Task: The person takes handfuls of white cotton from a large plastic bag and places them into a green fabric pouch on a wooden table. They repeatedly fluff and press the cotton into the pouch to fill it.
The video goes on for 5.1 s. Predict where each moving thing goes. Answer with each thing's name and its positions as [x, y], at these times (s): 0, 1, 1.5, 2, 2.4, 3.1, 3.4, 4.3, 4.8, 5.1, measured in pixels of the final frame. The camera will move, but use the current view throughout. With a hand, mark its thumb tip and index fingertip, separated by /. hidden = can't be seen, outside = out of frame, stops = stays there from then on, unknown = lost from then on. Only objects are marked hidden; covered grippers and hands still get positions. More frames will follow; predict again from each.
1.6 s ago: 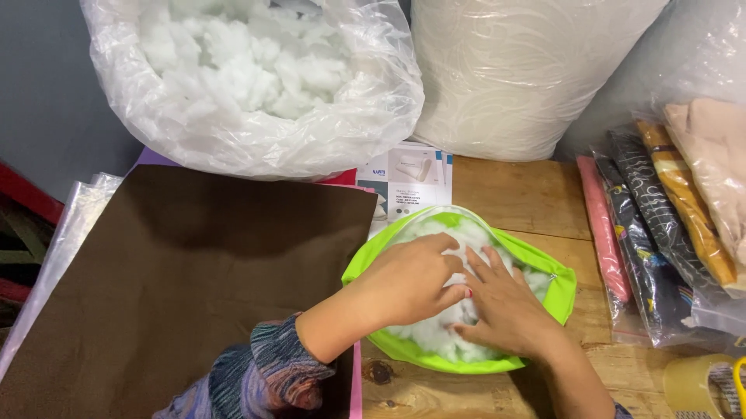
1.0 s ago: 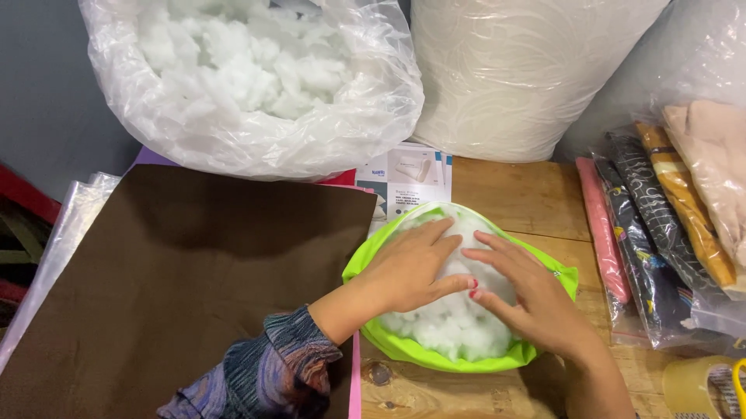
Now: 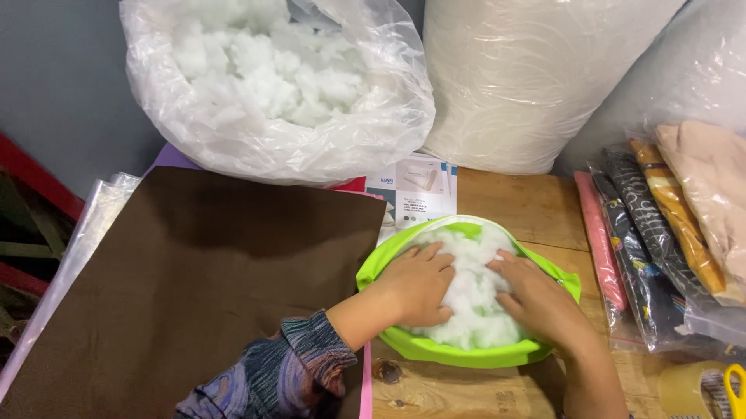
green fabric pouch: [466, 292] [455, 291] [477, 290] [477, 294] [484, 291] [461, 288] stops
left hand: [452, 312]/[451, 272] [515, 277]/[511, 277] [512, 267]/[520, 243] [465, 282]/[467, 257] [421, 251]/[419, 232] [438, 253]/[445, 240] [423, 328]/[443, 279] [410, 314]/[437, 324] [459, 296]/[455, 246] [460, 301]/[452, 255]
right hand: [501, 297]/[488, 266] [551, 285]/[548, 269] [560, 247]/[563, 235] [474, 277]/[474, 251] [459, 313]/[450, 267] [467, 282]/[459, 254] [453, 327]/[442, 275] [452, 341]/[460, 346] [456, 297]/[455, 253] [459, 300]/[454, 266]

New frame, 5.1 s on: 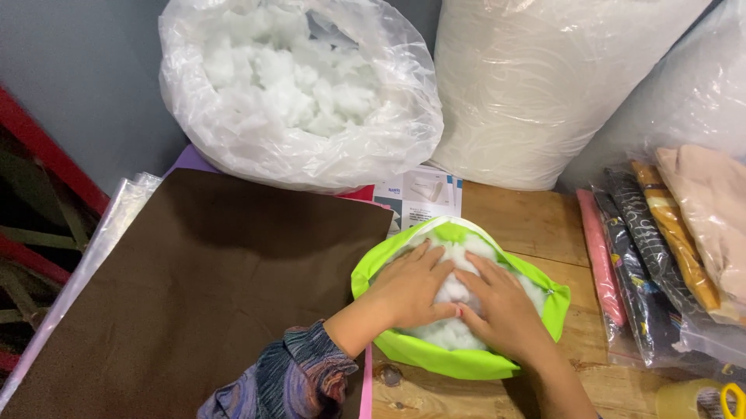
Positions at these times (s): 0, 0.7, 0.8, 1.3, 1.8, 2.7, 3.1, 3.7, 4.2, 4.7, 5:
handful of white cotton: hidden hidden hidden hidden [314, 54] [337, 51] [322, 113] [377, 66] [433, 247] [439, 261] [430, 269]
left hand: [459, 309]/[454, 265] [445, 241]/[448, 221] [416, 211]/[417, 188] [263, 104]/[258, 76] [284, 53]/[286, 38] [314, 58]/[325, 41] [313, 127]/[315, 107] [356, 52]/[370, 58] [437, 252]/[433, 219] [428, 268]/[437, 244] [431, 279]/[436, 253]
right hand: [459, 310]/[456, 276] [456, 269]/[455, 238] [421, 242]/[425, 211] [246, 124]/[253, 100] [335, 58]/[336, 50] [337, 75]/[328, 65] [310, 142]/[309, 103] [353, 81]/[369, 50] [430, 275]/[435, 233] [482, 288]/[476, 264] [468, 296]/[456, 288]

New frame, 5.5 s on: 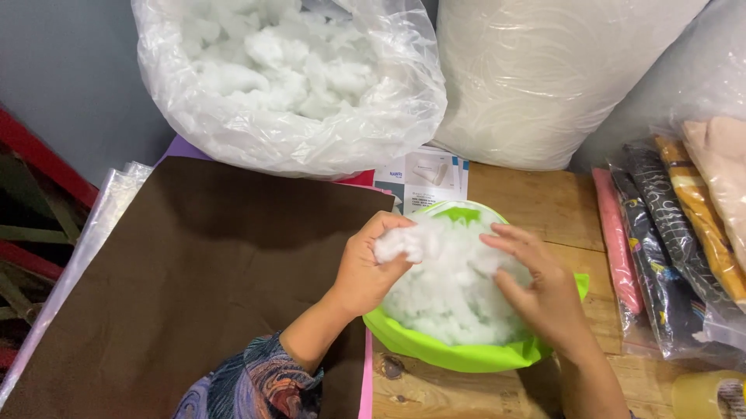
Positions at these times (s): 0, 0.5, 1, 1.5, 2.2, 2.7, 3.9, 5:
handful of white cotton: [420, 244] [422, 264] [420, 244] [398, 235] [412, 252] [435, 268] [428, 254] [493, 249]
left hand: [413, 256]/[411, 231] [421, 276]/[419, 257] [403, 254]/[397, 239] [398, 243]/[380, 227] [411, 267]/[411, 241] [442, 287]/[445, 233] [404, 278]/[430, 226] [413, 260]/[437, 249]
right hand: [500, 274]/[483, 241] [470, 283]/[470, 252] [513, 252]/[503, 240] [479, 252]/[465, 239] [428, 288]/[458, 294] [458, 286]/[460, 254] [463, 296]/[445, 268] [518, 266]/[535, 261]

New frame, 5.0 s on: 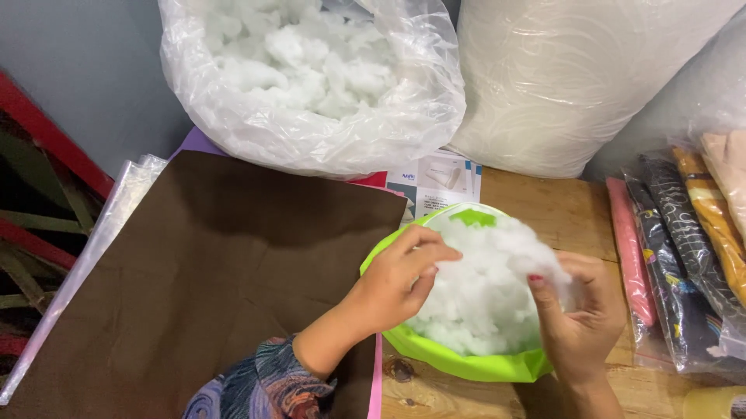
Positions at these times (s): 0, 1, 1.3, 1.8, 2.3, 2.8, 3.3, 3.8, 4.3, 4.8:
handful of white cotton: [513, 256] [500, 276] [536, 269] [481, 297] [544, 263] hidden hidden hidden hidden hidden
left hand: [431, 264]/[456, 255] [501, 282]/[507, 252] [470, 252]/[471, 245] [464, 325]/[462, 321] [467, 265]/[439, 268] [419, 223]/[426, 216] [478, 306]/[489, 284] [469, 294]/[453, 250] [466, 280]/[482, 253] [489, 297]/[488, 278]
right hand: [536, 275]/[554, 270] [515, 288]/[515, 260] [552, 281]/[566, 254] [494, 311]/[489, 299] [552, 268]/[563, 252] [477, 277]/[451, 256] [542, 244]/[520, 238] [484, 268]/[474, 248] [551, 262]/[548, 242] [542, 274]/[542, 257]

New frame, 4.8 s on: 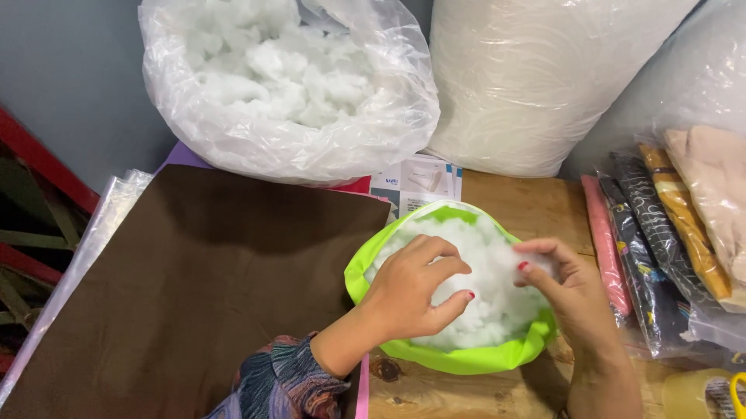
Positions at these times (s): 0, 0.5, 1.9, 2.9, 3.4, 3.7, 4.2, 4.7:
left hand: [467, 293]/[465, 274] [468, 284]/[469, 244] [414, 239]/[430, 232] [439, 266]/[435, 261] [441, 315]/[452, 254] [446, 299]/[439, 262] [444, 300]/[436, 259] [440, 294]/[438, 255]
right hand: [519, 269]/[518, 253] [481, 284]/[482, 257] [517, 253]/[512, 238] [452, 284]/[452, 241] [453, 308]/[456, 257] [453, 306]/[450, 265] [473, 300]/[468, 259] [457, 276]/[453, 251]

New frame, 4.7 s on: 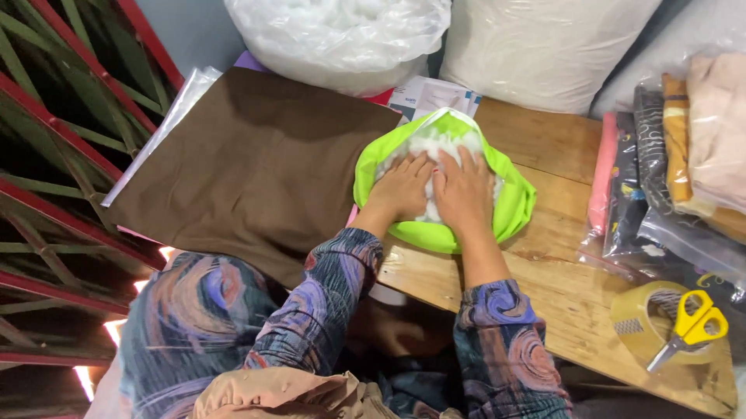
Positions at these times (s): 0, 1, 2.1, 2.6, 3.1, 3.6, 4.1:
left hand: [424, 193]/[432, 164] [436, 164]/[448, 141] [423, 198]/[436, 147] [386, 64]/[397, 35] [321, 46]/[325, 40] outside outside
right hand: [437, 173]/[440, 155] [452, 167]/[466, 136] [437, 159]/[438, 140] [388, 46]/[383, 14] [339, 46]/[342, 27] outside outside

